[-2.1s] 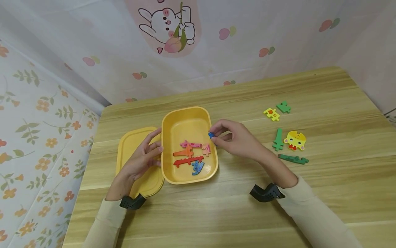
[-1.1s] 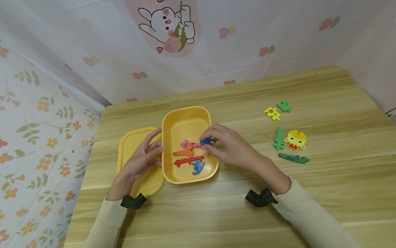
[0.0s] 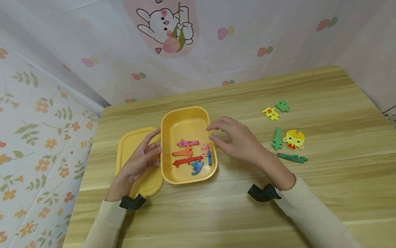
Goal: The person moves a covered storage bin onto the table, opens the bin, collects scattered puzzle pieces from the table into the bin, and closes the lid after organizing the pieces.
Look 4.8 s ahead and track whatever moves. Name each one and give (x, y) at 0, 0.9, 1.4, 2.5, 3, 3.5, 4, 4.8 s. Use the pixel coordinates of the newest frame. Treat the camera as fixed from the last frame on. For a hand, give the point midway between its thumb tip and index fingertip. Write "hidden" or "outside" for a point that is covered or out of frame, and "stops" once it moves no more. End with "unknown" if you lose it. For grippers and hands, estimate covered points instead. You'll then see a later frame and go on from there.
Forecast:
right hand: (211, 135) (226, 122) (247, 111) (270, 106) (271, 110) (273, 111) (275, 112) (267, 112)

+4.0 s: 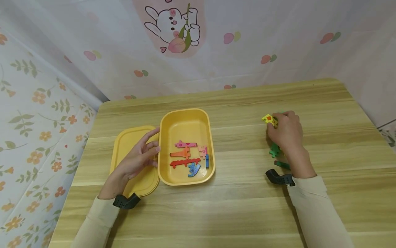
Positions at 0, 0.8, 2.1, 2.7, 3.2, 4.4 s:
yellow puzzle piece with red spot: (270, 120) (267, 121) (266, 116) (262, 116) (256, 118) (243, 120)
right hand: (275, 120) (267, 119) (266, 114) (262, 114) (257, 114) (244, 114)

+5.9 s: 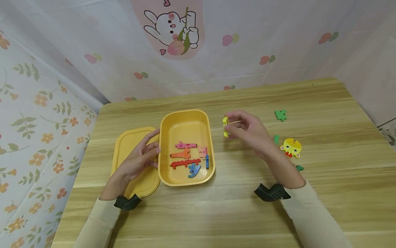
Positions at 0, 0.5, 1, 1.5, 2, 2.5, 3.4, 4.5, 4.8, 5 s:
yellow puzzle piece with red spot: (225, 127) (221, 129) (215, 133) (211, 136) (208, 139) (207, 144) (204, 149) (198, 158) stops
right hand: (228, 122) (223, 126) (216, 130) (211, 136) (207, 141) (205, 146) (202, 151) (204, 148) (215, 145) (222, 146)

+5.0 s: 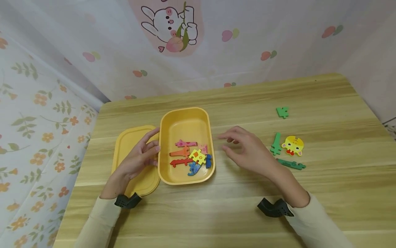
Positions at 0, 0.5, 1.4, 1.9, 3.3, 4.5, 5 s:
long dark green puzzle piece: (291, 164) (291, 164) (291, 164) (290, 164) (278, 152) (260, 127) (249, 120)
right hand: (222, 144) (245, 150) (277, 161) (286, 166) (281, 158) (261, 135) (250, 124)

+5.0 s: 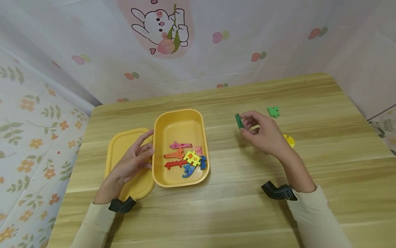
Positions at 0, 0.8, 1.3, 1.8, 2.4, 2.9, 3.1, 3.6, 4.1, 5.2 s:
long dark green puzzle piece: (239, 122) (230, 124) (219, 127) (208, 130) (201, 135) (193, 143) (192, 145) (192, 152) (187, 159) (179, 179)
right hand: (243, 125) (232, 125) (222, 128) (210, 133) (203, 138) (195, 147) (194, 149) (190, 154) (190, 159) (207, 139)

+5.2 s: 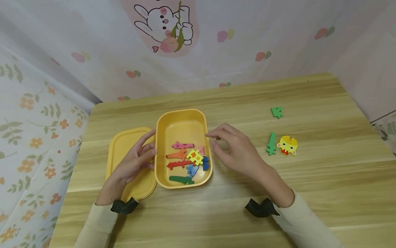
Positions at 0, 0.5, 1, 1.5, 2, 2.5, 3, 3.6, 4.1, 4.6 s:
tapered green puzzle piece: (272, 144) (272, 144) (272, 144) (272, 144) (272, 144) (272, 144) (270, 142) (270, 138) (270, 135) (266, 129)
right hand: (210, 141) (214, 139) (224, 134) (254, 124) (273, 126) (270, 135) (268, 140) (270, 139) (269, 135) (265, 127)

